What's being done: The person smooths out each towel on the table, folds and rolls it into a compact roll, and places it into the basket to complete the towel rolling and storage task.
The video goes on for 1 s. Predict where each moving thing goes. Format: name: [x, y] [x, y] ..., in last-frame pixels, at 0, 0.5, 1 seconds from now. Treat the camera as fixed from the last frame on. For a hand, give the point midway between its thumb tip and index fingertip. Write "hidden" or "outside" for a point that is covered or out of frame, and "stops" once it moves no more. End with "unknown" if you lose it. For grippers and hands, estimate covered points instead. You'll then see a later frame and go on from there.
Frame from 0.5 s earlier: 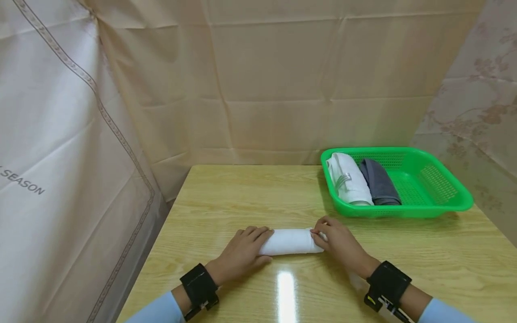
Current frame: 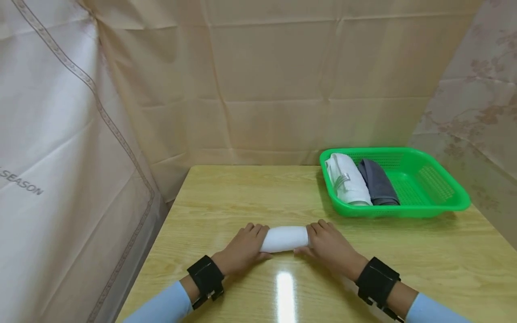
plain white rolled towel: [286, 239] [284, 235] [286, 226]
left hand: [271, 243] [265, 238] [270, 230]
right hand: [303, 241] [293, 238] [302, 230]

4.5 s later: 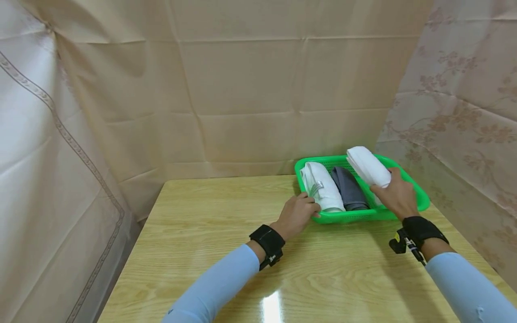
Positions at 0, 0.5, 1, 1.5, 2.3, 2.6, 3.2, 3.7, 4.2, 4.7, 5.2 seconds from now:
plain white rolled towel: [371, 170] [371, 171] [372, 171] [374, 173] [373, 175] [374, 176] [370, 179] [369, 179] [369, 179] [369, 181] [368, 183]
right hand: [382, 177] [382, 178] [383, 179] [384, 180] [385, 183] [386, 183] [383, 186] [383, 185] [382, 187] [382, 190] [381, 196]

